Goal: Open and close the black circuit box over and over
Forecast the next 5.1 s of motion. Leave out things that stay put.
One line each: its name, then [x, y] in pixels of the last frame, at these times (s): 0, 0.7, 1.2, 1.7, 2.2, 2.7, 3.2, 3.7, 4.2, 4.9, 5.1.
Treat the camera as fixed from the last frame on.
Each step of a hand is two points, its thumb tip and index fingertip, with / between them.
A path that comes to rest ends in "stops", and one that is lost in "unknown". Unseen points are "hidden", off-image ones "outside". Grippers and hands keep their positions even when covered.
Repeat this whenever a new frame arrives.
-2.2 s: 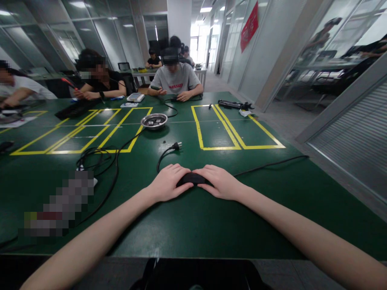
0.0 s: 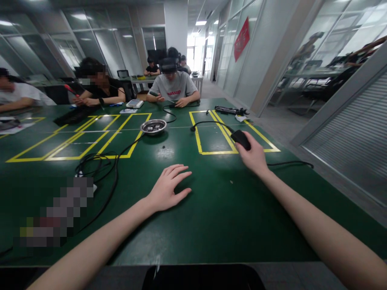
black circuit box lid: [241, 139] [247, 145] [262, 144] [260, 141] [264, 143] hidden hidden hidden hidden [189, 178] [189, 178]
black circuit box base: [239, 143] [245, 149] [260, 148] [256, 151] [260, 153] [258, 149] [256, 150] [192, 206] stops
green circuit board with black power cord: hidden hidden hidden [256, 148] [260, 149] [260, 147] [258, 147] [197, 201] [198, 191] stops
left hand: [188, 189]/[193, 174] [188, 193]/[193, 181] [188, 194]/[193, 182] [188, 194]/[194, 183] [188, 195]/[194, 184] [189, 194]/[194, 187] [188, 195]/[193, 188] [196, 212]/[194, 193] [192, 201]/[190, 192] [190, 203]/[193, 182] [191, 202]/[192, 180]
right hand: [236, 144]/[238, 132] [242, 150]/[243, 141] [256, 149]/[264, 144] [261, 144]/[260, 145] [266, 147]/[263, 147] [254, 149]/[256, 145] [248, 151]/[253, 146] [196, 207]/[186, 198] [198, 197]/[193, 187] [200, 192]/[190, 186] [198, 194]/[190, 190]

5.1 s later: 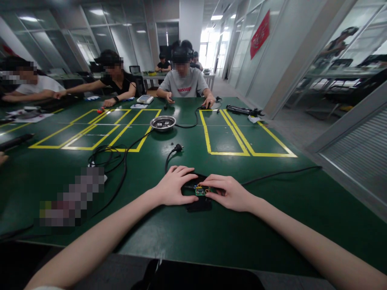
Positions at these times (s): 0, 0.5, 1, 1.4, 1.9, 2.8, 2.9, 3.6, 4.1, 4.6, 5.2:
black circuit box base: [199, 206] [199, 206] [199, 206] [199, 206] [199, 206] [199, 206] [199, 206] [199, 206] [199, 206] [205, 193] [204, 193]
left hand: [197, 201]/[199, 179] [199, 209]/[199, 177] [201, 199]/[195, 176] [202, 195]/[192, 175] [189, 185]/[188, 175] [181, 189]/[179, 190] [181, 191]/[179, 192] [180, 195]/[179, 197] [179, 195]/[177, 196] [180, 196]/[180, 196] [181, 194]/[181, 195]
right hand: [205, 193]/[197, 188] [201, 191]/[197, 186] [202, 191]/[196, 189] [202, 188]/[197, 186] [203, 186]/[198, 180] [218, 176]/[229, 188] [218, 178]/[229, 190] [215, 184]/[225, 194] [216, 187]/[225, 196] [215, 189]/[224, 197] [209, 182]/[216, 191]

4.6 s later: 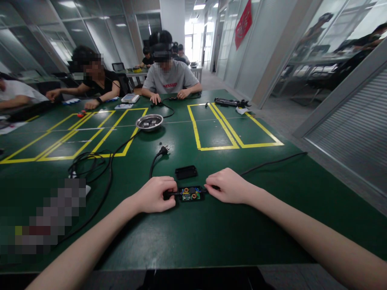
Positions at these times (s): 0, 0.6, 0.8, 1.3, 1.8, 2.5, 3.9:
black circuit box lid: [186, 172] [186, 172] [186, 172] [186, 172] [188, 173] [189, 176] [192, 182]
black circuit box base: [192, 196] [192, 195] [190, 190] [190, 188] [190, 189] stops
green circuit board with black power cord: [191, 193] [191, 193] [191, 187] stops
left hand: [171, 198]/[171, 199] [173, 196]/[173, 197] [173, 191]/[174, 192] [174, 188]/[175, 186] [184, 196]/[186, 163] [183, 194]/[187, 172] [184, 193]/[185, 183]
right hand: [207, 186]/[216, 194] [201, 180]/[209, 188] [201, 174]/[207, 181] [201, 173]/[202, 177] [200, 177]/[193, 169] [197, 177]/[194, 172] [201, 189]/[198, 185]

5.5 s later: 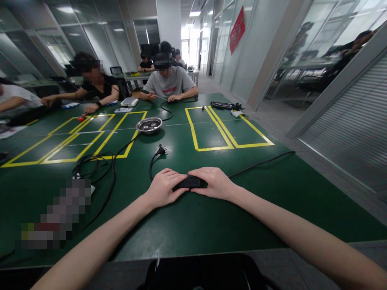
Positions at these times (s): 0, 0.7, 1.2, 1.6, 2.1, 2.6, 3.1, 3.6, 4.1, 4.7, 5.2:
black circuit box lid: [190, 181] [190, 179] [189, 183] [215, 148] [249, 141] [255, 142] [255, 140] hidden hidden [186, 177] [186, 170]
black circuit box base: [190, 186] [190, 184] [192, 189] [214, 151] [248, 144] [254, 146] [251, 148] [252, 145] [245, 147] [194, 195] [189, 184]
green circuit board with black power cord: hidden hidden hidden hidden hidden hidden [252, 144] [256, 143] [247, 145] [197, 187] [196, 181]
left hand: [188, 188]/[189, 178] [189, 187]/[186, 179] [189, 185]/[188, 184] [181, 179]/[186, 167] [185, 187]/[190, 181] [185, 188]/[190, 183] [185, 190]/[190, 184] [185, 190]/[190, 185] [185, 190]/[190, 187] [192, 200]/[188, 187] [188, 201]/[190, 177]
right hand: [191, 187]/[187, 178] [192, 185]/[190, 178] [192, 195]/[182, 181] [212, 153]/[209, 141] [245, 142]/[251, 136] [249, 144]/[255, 140] [261, 140]/[259, 141] [247, 143]/[255, 141] [239, 148]/[242, 145] [196, 196]/[191, 186] [195, 185]/[190, 177]

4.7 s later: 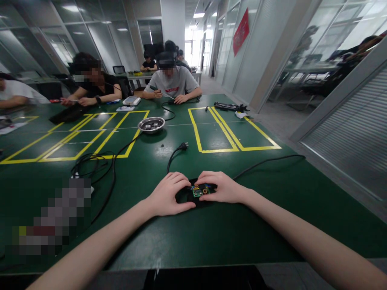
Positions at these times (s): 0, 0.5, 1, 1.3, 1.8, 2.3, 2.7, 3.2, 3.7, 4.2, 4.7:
black circuit box lid: [193, 181] [193, 173] [191, 167] stops
black circuit box base: [200, 201] [194, 189] stops
green circuit board with black power cord: [201, 190] [199, 184] [198, 183] [194, 177] [191, 175] [191, 177] [190, 177] [191, 176] [192, 187] stops
left hand: [195, 205]/[192, 191] [191, 205]/[193, 180] [183, 184]/[188, 181] [181, 179]/[185, 177] [178, 176]/[182, 174] [181, 181]/[181, 178] [180, 180]/[180, 178] [175, 178]/[177, 179] [174, 188]/[175, 189] [175, 191]/[174, 194] [176, 192]/[175, 196]
right hand: [199, 200]/[194, 189] [198, 189]/[193, 180] [202, 190]/[191, 178] [199, 181]/[196, 168] [201, 175]/[201, 171] [208, 179]/[208, 179] [205, 178]/[206, 179] [207, 175]/[206, 176] [207, 184]/[206, 185] [205, 183]/[207, 187] [203, 183]/[206, 189]

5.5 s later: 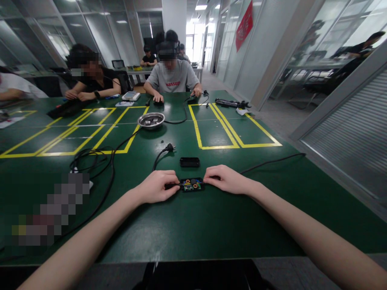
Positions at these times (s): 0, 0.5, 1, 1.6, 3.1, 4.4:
black circuit box lid: [190, 161] [190, 161] [190, 161] [191, 169] [190, 171] [192, 179]
left hand: [178, 187]/[178, 190] [177, 181]/[177, 182] [185, 190]/[186, 165] [184, 189]/[187, 168] [184, 188]/[190, 167] [189, 186]/[190, 178]
right hand: [203, 181]/[206, 186] [205, 173]/[205, 176] [204, 173]/[201, 172] [202, 170]/[195, 166] [200, 174]/[194, 171] [194, 185]/[191, 179]

